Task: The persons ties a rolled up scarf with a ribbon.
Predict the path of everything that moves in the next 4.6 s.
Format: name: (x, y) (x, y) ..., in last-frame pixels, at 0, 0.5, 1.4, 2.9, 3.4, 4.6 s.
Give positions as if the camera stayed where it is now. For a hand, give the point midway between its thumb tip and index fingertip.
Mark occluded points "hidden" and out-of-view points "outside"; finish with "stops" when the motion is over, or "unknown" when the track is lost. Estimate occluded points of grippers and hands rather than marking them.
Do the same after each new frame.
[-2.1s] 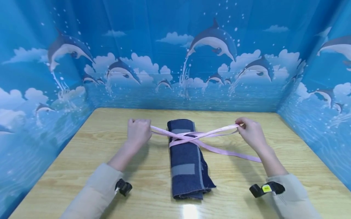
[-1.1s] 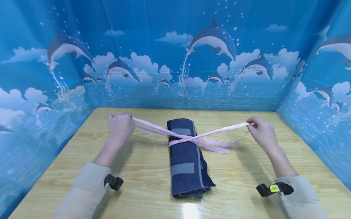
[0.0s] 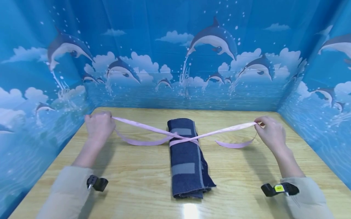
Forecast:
left hand: (107, 120) (94, 124) (91, 139) (102, 142) (106, 143) (143, 136)
right hand: (257, 123) (257, 126) (257, 138) (249, 141) (248, 141) (239, 138)

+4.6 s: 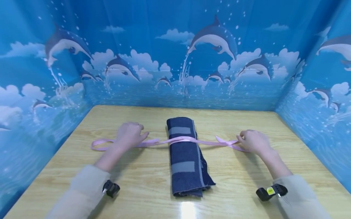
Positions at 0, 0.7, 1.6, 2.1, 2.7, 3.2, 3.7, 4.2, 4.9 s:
left hand: (142, 135) (159, 142) (158, 147) (156, 146) (154, 144) (153, 144) (154, 141) (150, 139) (149, 132)
right hand: (238, 138) (223, 140) (208, 145) (208, 147) (210, 144) (213, 146) (217, 141) (220, 136) (220, 128)

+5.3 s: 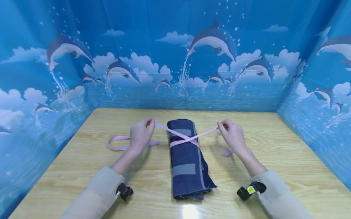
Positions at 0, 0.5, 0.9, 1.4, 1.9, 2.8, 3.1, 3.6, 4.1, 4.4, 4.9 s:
left hand: (153, 120) (157, 114) (161, 111) (164, 110) (168, 111) (170, 115) (172, 114) (177, 112) (180, 113) (183, 112) (186, 111)
right hand: (219, 124) (220, 119) (218, 115) (215, 111) (213, 110) (208, 116) (206, 114) (204, 114) (202, 114) (201, 115) (197, 117)

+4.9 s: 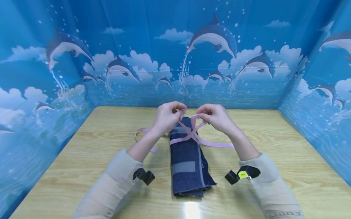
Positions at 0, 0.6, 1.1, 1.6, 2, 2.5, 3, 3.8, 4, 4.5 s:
left hand: (186, 109) (188, 109) (191, 111) (186, 110) (185, 110) (187, 112) (187, 110) (190, 116) stops
right hand: (196, 115) (191, 111) (187, 112) (189, 112) (189, 109) (188, 108) (190, 110) (190, 115) stops

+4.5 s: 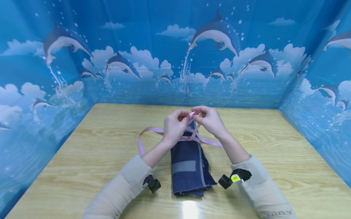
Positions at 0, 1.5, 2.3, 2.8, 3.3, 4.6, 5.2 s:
pink ribbon: (193, 132) (190, 132) (191, 132) (191, 132) (191, 133) (187, 130) (185, 129)
right hand: (192, 113) (190, 116) (189, 119) (188, 123) (189, 121) (187, 116) (189, 115)

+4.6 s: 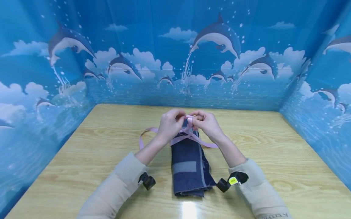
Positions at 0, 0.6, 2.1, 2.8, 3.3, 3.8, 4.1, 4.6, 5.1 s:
left hand: (184, 116) (185, 119) (183, 120) (181, 121) stops
right hand: (188, 117) (190, 116) (193, 118) (192, 125) (203, 122) (210, 123) (213, 123) (220, 124) (226, 125)

